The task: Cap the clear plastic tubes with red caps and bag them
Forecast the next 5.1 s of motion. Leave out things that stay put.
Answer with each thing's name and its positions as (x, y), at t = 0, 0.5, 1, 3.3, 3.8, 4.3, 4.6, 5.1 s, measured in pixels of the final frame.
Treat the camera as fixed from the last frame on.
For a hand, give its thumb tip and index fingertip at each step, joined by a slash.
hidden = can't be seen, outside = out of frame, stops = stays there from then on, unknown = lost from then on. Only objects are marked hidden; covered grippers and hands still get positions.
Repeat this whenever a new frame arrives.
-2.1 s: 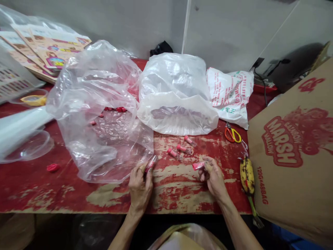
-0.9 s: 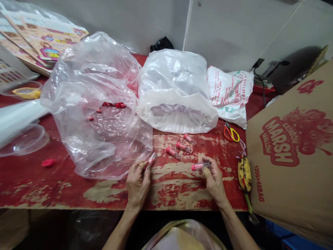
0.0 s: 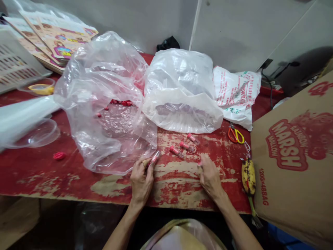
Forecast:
bunch of red-capped clear tubes: (155, 158) (156, 157) (155, 158) hidden hidden (161, 156) (157, 158) (157, 159)
red-capped clear tube: (200, 165) (201, 168) (200, 166) hidden hidden (211, 172) (199, 174) (196, 171)
right hand: (201, 168)/(201, 155) (205, 164)/(205, 155) (200, 169)/(200, 160) (190, 168)/(197, 166) (197, 167)/(201, 161) (212, 170)/(208, 170) (202, 178)/(204, 171) (197, 171)/(199, 166)

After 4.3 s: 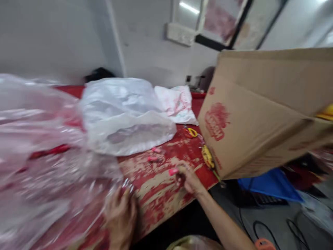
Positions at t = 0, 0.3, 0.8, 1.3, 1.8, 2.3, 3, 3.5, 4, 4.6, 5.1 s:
bunch of red-capped clear tubes: (127, 186) (123, 192) (123, 193) (123, 196) (123, 195) (123, 196) (123, 196) (132, 189) stops
red-capped clear tube: (176, 171) (168, 178) (167, 178) (163, 180) (162, 180) (164, 178) (160, 180) hidden hidden hidden hidden
red-capped clear tube: (155, 159) (155, 159) (155, 159) (155, 159) (155, 159) (155, 159) (155, 159) (151, 163) (162, 174) (164, 183) (161, 176)
left hand: (130, 201)/(130, 192) (127, 200)/(129, 192) (126, 202)/(128, 192) (126, 202)/(124, 192) (126, 201)/(122, 192) (126, 201)/(123, 192) (125, 200)/(120, 192) (133, 197)/(137, 185) (131, 200)/(135, 185) (134, 199)/(135, 185) (132, 199)/(133, 187)
right hand: (175, 169)/(174, 171) (171, 180)/(171, 174) (167, 178)/(168, 173) (167, 181)/(161, 174) (163, 180)/(160, 170) (167, 176)/(165, 168) (157, 179)/(156, 170) (154, 165)/(150, 159) (167, 175)/(161, 172) (169, 184)/(161, 175) (164, 178)/(159, 169)

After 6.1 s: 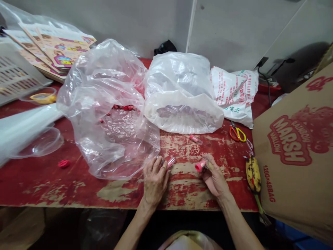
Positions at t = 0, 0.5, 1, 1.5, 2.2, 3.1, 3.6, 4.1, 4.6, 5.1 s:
red-capped clear tube: (201, 165) (196, 167) (194, 165) (193, 166) (192, 167) (199, 167) (195, 166) hidden hidden hidden
red-capped clear tube: (196, 140) (196, 140) (196, 140) (196, 140) (196, 140) (196, 140) (196, 140) (194, 139) (195, 156) (196, 163)
left hand: (168, 170)/(168, 162) (167, 169)/(168, 162) (168, 170)/(168, 163) (169, 170)/(168, 166) (169, 170)/(168, 167) (168, 170)/(169, 165) (168, 169)/(167, 162) (173, 171)/(174, 163) stops
right hand: (206, 161)/(205, 156) (199, 169)/(197, 160) (196, 169)/(194, 161) (193, 170)/(191, 160) (193, 172)/(190, 163) (200, 167)/(202, 158) (193, 167)/(192, 157) (194, 147)/(193, 141) (202, 156)/(201, 150) (200, 167)/(195, 157)

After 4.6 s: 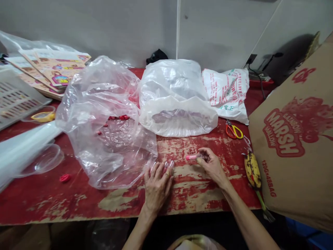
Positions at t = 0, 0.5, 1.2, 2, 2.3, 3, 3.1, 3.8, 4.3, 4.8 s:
red-capped clear tube: (193, 158) (194, 165) (192, 167) (197, 167) (193, 168) (197, 168) (197, 168) (196, 168) (194, 169) (197, 168)
left hand: (170, 175)/(172, 167) (170, 176)/(172, 168) (171, 176)/(170, 167) (170, 176)/(169, 166) (171, 176)/(168, 165) (170, 176)/(168, 165) (170, 176)/(168, 165) (170, 176)/(168, 165) (163, 176)/(165, 167) (162, 174)/(163, 167)
right hand: (198, 158)/(197, 152) (197, 169)/(191, 159) (194, 169)/(192, 156) (197, 170)/(196, 160) (194, 173)/(190, 162) (197, 170)/(200, 158) (197, 170)/(200, 159) (196, 173)/(195, 161) (193, 172)/(190, 162) (200, 164)/(200, 157)

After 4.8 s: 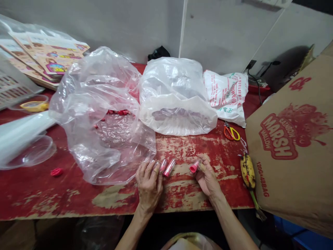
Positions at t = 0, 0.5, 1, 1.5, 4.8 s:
left hand: (160, 171)/(162, 164) (153, 173)/(156, 164) (155, 172)/(156, 164) (159, 171)/(156, 164) (166, 170)/(167, 159)
right hand: (199, 163)/(199, 156) (193, 169)/(190, 157) (190, 171)/(186, 160) (190, 171)/(186, 160) (164, 175)/(166, 155)

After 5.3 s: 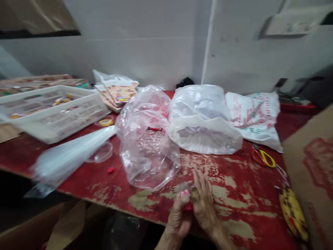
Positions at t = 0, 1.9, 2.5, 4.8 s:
clear plastic bag of capped tubes: (125, 232) hidden outside hidden
right hand: (187, 187)/(186, 170) outside outside (196, 172)/(190, 166)

